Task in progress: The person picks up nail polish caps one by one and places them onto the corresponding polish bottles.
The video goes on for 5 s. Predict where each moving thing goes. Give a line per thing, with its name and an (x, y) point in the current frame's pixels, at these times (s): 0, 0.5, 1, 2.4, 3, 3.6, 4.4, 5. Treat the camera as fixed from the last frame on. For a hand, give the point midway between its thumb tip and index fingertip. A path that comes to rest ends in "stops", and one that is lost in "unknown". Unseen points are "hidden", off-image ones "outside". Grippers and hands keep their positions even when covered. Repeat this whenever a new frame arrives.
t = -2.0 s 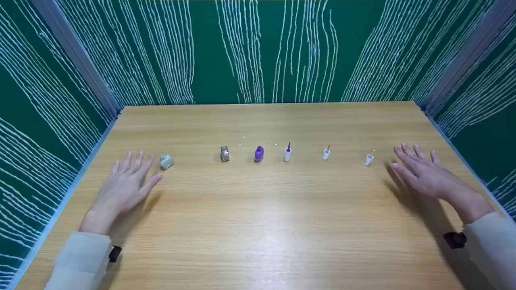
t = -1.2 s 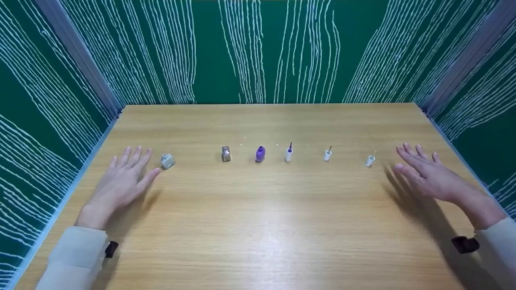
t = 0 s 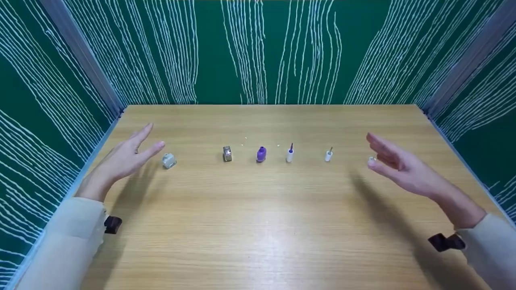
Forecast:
silvery white nail polish bottle: (169, 161) (169, 161) (169, 161) (170, 160) (171, 162) (177, 168) (191, 169) (213, 175)
left hand: (168, 131) (172, 143) (180, 154) (182, 161) (183, 161) (190, 166) (203, 168) (227, 177)
right hand: (378, 146) (362, 156) (352, 164) (352, 177) (349, 181) (349, 183) (350, 182) (352, 178)

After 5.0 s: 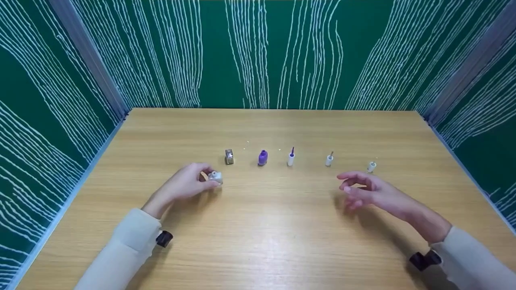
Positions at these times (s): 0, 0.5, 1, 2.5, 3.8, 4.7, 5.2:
silvery white nail polish bottle: (215, 177) (231, 184) (245, 187) (265, 198) (268, 202) (269, 201) (272, 201)
white nail polish cap with pale brush: (372, 167) (372, 167) (372, 167) (372, 166) (367, 167) (360, 168) (350, 171)
left hand: (229, 179) (244, 186) (259, 189) (278, 200) (280, 204) (282, 203) (285, 203)
right hand: (352, 182) (353, 186) (364, 189) (382, 165) (374, 166) (367, 167) (357, 172)

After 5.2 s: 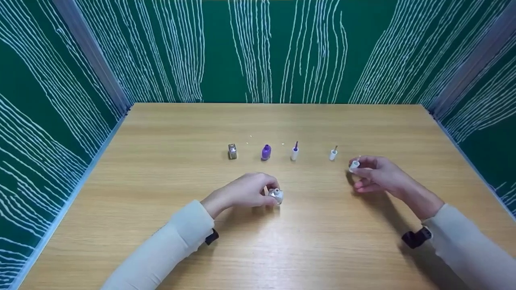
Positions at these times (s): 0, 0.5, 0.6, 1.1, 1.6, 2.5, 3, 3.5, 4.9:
silvery white nail polish bottle: (276, 195) (278, 192) (279, 192) (281, 190) (282, 188) stops
white nail polish cap with pale brush: (354, 165) (345, 169) (343, 171) (333, 173) (330, 174) (320, 181) (320, 177) (316, 184) (308, 175)
left hand: (289, 198) (292, 196) (292, 195) (294, 193) (297, 191) (297, 186) (297, 183) (296, 185) (299, 189)
right hand: (361, 166) (352, 171) (350, 171) (341, 174) (337, 177) (328, 182) (327, 179) (323, 186) (317, 176)

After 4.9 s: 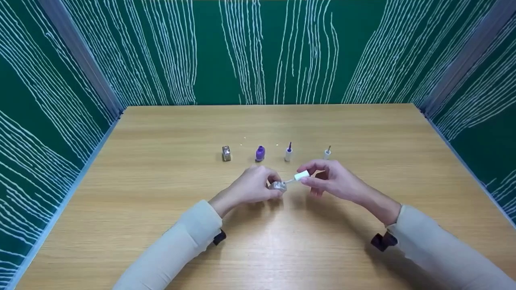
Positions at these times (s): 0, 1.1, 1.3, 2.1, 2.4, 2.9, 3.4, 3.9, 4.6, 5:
white nail polish cap with pale brush: (302, 176) (301, 176) (301, 177) (299, 178) (298, 177) (297, 178) (293, 180) (289, 182) stops

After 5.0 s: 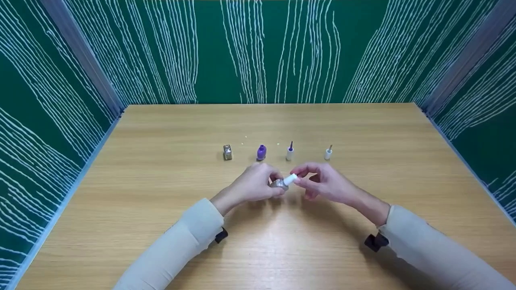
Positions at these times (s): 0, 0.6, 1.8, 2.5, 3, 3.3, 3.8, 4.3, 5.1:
white nail polish cap with pale brush: (290, 179) (289, 180) (288, 182) (287, 184) (285, 185) (285, 186) (286, 187) stops
right hand: (303, 178) (303, 180) (302, 180) (301, 184) (300, 183) (299, 185) stops

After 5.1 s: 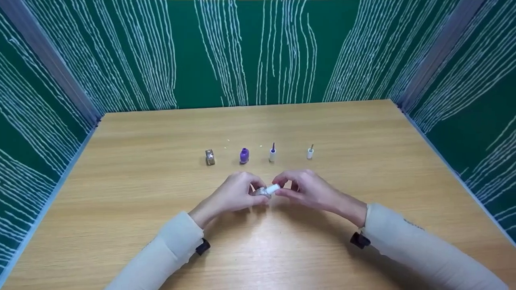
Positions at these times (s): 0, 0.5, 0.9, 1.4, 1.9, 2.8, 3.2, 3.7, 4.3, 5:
silvery white nail polish bottle: (262, 193) (260, 193) (255, 200) (251, 201) (251, 197) (252, 197) (252, 195) (250, 202) (250, 202) (238, 186)
white nail polish cap with pale brush: (273, 188) (270, 190) (266, 196) (261, 197) (262, 195) (264, 196) (264, 194) (260, 200) (258, 197) (242, 177)
left hand: (278, 195) (276, 196) (271, 203) (269, 202) (269, 201) (269, 201) (269, 199) (267, 205) (263, 201) (248, 185)
right hand: (284, 189) (281, 188) (279, 195) (274, 195) (276, 194) (275, 196) (274, 195) (271, 200) (268, 196) (258, 186)

